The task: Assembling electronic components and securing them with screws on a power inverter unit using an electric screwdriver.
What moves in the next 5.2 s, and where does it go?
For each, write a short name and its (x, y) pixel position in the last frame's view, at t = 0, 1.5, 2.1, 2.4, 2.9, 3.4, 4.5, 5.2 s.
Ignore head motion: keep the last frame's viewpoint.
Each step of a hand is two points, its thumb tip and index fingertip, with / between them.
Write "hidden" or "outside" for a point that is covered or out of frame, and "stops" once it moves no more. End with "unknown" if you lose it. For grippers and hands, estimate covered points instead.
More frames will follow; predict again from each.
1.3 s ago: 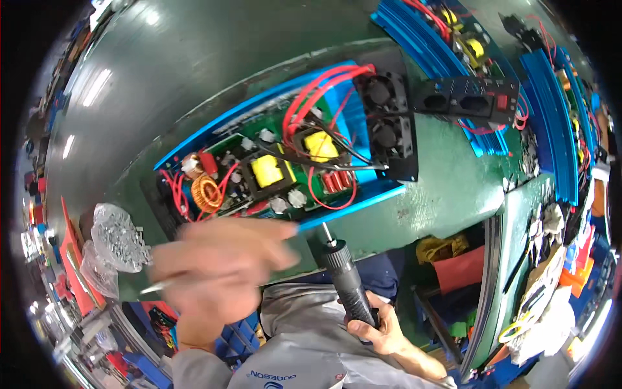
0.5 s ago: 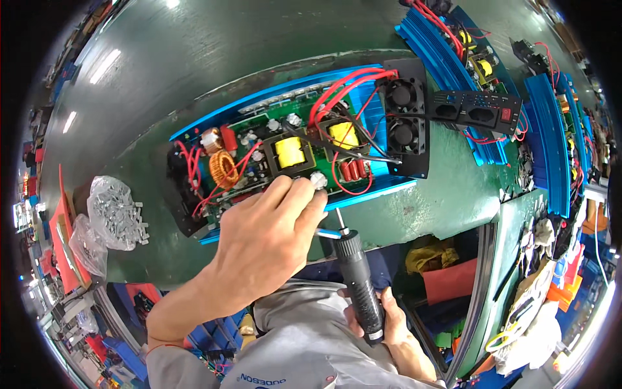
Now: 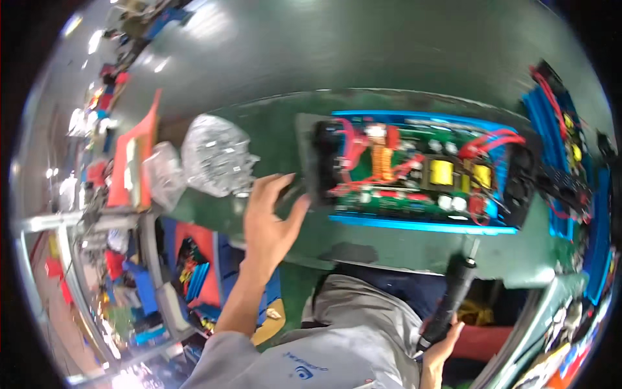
black electric screwdriver: (450, 297) (406, 287) (402, 289) (402, 297) (403, 301) (416, 299) stops
metal tweezers: hidden (285, 227) (285, 227) (285, 227) (285, 227) (285, 227) (398, 213) (404, 224)
small metal clamp piece: hidden (401, 168) (415, 198) (421, 213) hidden hidden hidden hidden
left hand: (294, 196)/(285, 178) (391, 168)/(395, 157) (416, 196)/(417, 192) (410, 215)/(409, 206) (322, 283)/(315, 267) (262, 209)/(259, 199) (394, 219)/(397, 202) (406, 228)/(411, 217)
right hand: (464, 324)/(440, 304) (418, 312)/(405, 291) (425, 306)/(389, 301) (425, 314)/(385, 307) (405, 333)/(388, 314) (405, 328)/(401, 309) (397, 328)/(396, 316) (420, 331)/(402, 314)

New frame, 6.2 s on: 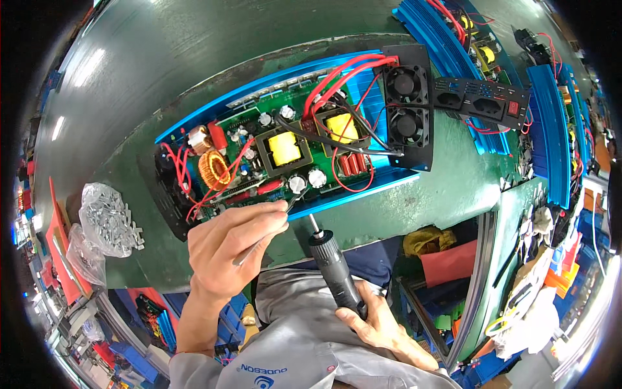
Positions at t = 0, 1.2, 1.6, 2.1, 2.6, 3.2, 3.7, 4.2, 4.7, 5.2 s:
black electric screwdriver: (336, 275) (341, 278) (337, 274) (337, 277) (336, 275) (346, 274) (383, 259) (368, 257) (315, 266) (309, 268)
metal tweezers: (269, 231) (266, 235) (285, 248) (306, 261) (307, 258) (303, 255) (164, 241) stops
left hand: (275, 222)/(276, 214) (271, 224)/(270, 219) (213, 247)/(226, 233) (283, 232)/(291, 204) (280, 230)/(286, 200) (285, 225)/(288, 199) (159, 231)/(147, 218) (129, 210)/(124, 205) (92, 193)/(92, 191) (188, 192)/(187, 177)
right hand: (336, 312)/(340, 284) (381, 295)/(335, 292) (336, 313)/(346, 281) (343, 313)/(337, 291) (368, 299)/(337, 286) (379, 282)/(337, 289) (401, 278)/(371, 273) (383, 274)/(361, 273) (342, 292)/(329, 272) (332, 295)/(328, 271)

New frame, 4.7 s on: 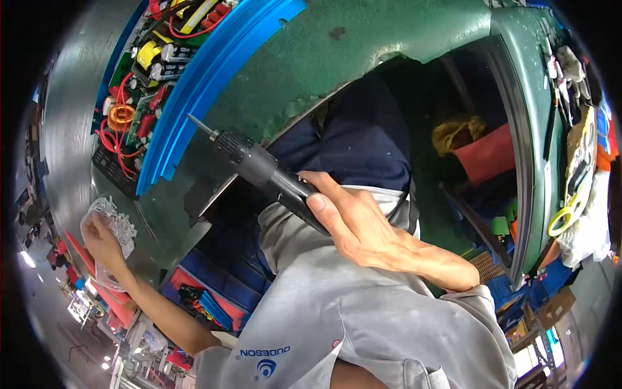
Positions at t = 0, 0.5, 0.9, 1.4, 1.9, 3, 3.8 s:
black electric screwdriver: (269, 175) (257, 178) (253, 174) (282, 202) (289, 198) (295, 177) (247, 195)
small metal clamp piece: hidden (123, 141) (151, 117) (172, 124) hidden hidden hidden
left hand: (92, 216)/(93, 215) (108, 156)/(106, 146) (131, 135)/(130, 120) (160, 137)/(154, 129) (159, 164)/(162, 132) (111, 214)/(109, 214) (129, 156)/(128, 146)
right hand: (312, 197)/(299, 179) (297, 204)/(293, 177) (294, 193)/(287, 183) (314, 191)/(286, 223) (319, 193)/(288, 226) (333, 195)/(317, 181) (286, 206)/(276, 189)

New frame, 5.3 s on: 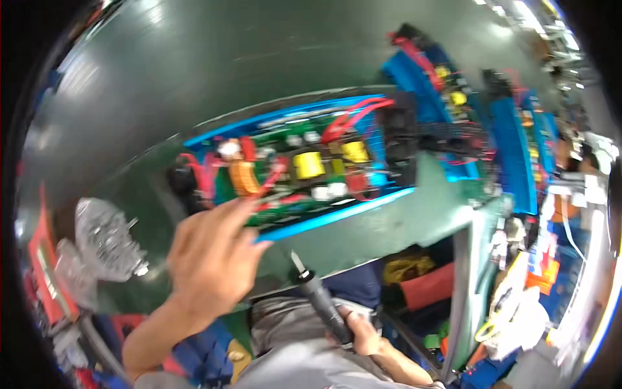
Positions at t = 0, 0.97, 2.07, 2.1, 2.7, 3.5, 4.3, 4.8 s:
black electric screwdriver: (323, 303) (346, 288) (454, 219) (456, 216) (452, 205) stops
metal tweezers: (199, 277) (199, 277) (199, 277) (199, 277) (199, 277) (199, 277) (199, 266) (198, 259)
blue power inverter unit: (301, 167) (103, 138) stops
blue power inverter unit: (435, 102) (449, 123) (329, 168) (325, 173) (305, 190) (299, 206) stops
black socket panel with red switch: (452, 139) (447, 161) (400, 228) (399, 229) (386, 242) (425, 174) (418, 193) (418, 193)
left hand: (250, 248)/(241, 235) (418, 115)/(435, 105) (338, 226)/(334, 215) (332, 232)/(326, 224) (308, 249)/(304, 245) (279, 262)/(276, 254) (184, 267)/(185, 248) (193, 276)/(189, 267)
right hand: (350, 313)/(323, 317) (352, 310)/(349, 294) (441, 247)/(453, 231) (444, 242)/(459, 225) (378, 244)/(390, 233) (427, 147)/(424, 141) (375, 246)/(356, 237) (330, 240)/(311, 231)

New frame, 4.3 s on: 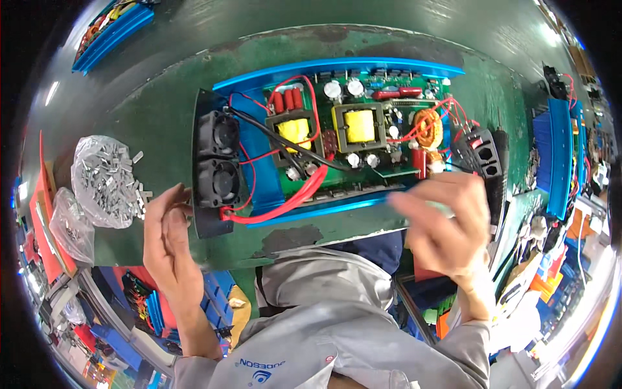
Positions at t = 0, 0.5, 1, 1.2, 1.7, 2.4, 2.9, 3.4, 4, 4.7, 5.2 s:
metal tweezers: (190, 213) (190, 202) (188, 205) (184, 213) (170, 227) (175, 224) (181, 217) (197, 200) (166, 217) (158, 211) (274, 209)
small metal clamp piece: hidden hidden hidden hidden hidden hidden hidden hidden hidden (113, 180) (369, 232)
left hand: (170, 214)/(174, 189) (182, 225)/(178, 213) (177, 224)/(172, 213) (179, 222)/(169, 209) (175, 219)/(170, 200) (176, 218)/(174, 203) (180, 215)/(175, 205) (187, 214)/(180, 209) (166, 227)/(164, 215) (164, 219)/(166, 205) (293, 238)/(282, 196)
right hand: (417, 212)/(402, 195) (364, 194)/(342, 179) (397, 140)/(379, 124) outside (388, 179)/(371, 168) (361, 192)/(364, 182) (408, 116)/(362, 112) (455, 26)/(449, 17) (121, 172)/(119, 165) (124, 179)/(112, 177) (383, 236)/(370, 222)

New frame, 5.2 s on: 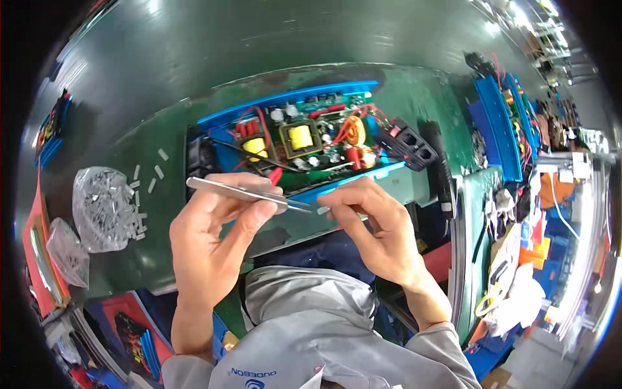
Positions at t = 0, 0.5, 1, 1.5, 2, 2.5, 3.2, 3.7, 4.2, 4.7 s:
black electric screwdriver: (440, 167) (440, 167) (431, 189) (321, 254) (323, 249) (325, 247) (337, 268) (349, 269) (338, 274) (326, 271)
metal tweezers: (250, 194) (292, 194) (271, 194) (268, 162) (269, 162) (275, 164) (292, 189) (300, 202) (297, 203) hidden
small metal clamp piece: (324, 209) (346, 208) (307, 186) hidden hidden hidden hidden (338, 177) (336, 181) hidden
left hand: (263, 206)/(254, 180) (308, 205)/(296, 186) (284, 190)/(285, 187) (281, 164)/(277, 150) (284, 162)/(276, 148) (292, 164)/(284, 149) (299, 187)/(299, 180) (308, 195)/(314, 180) (304, 197)/(308, 188) (298, 197)/(301, 184)
right hand: (336, 211)/(323, 201) (352, 213)/(350, 201) (427, 216)/(445, 195) (329, 295)/(335, 268) (351, 269)/(333, 262) (348, 271)/(338, 258) (366, 267)/(326, 284) (377, 265)/(332, 292) (352, 303)/(330, 290) (337, 304)/(326, 293)

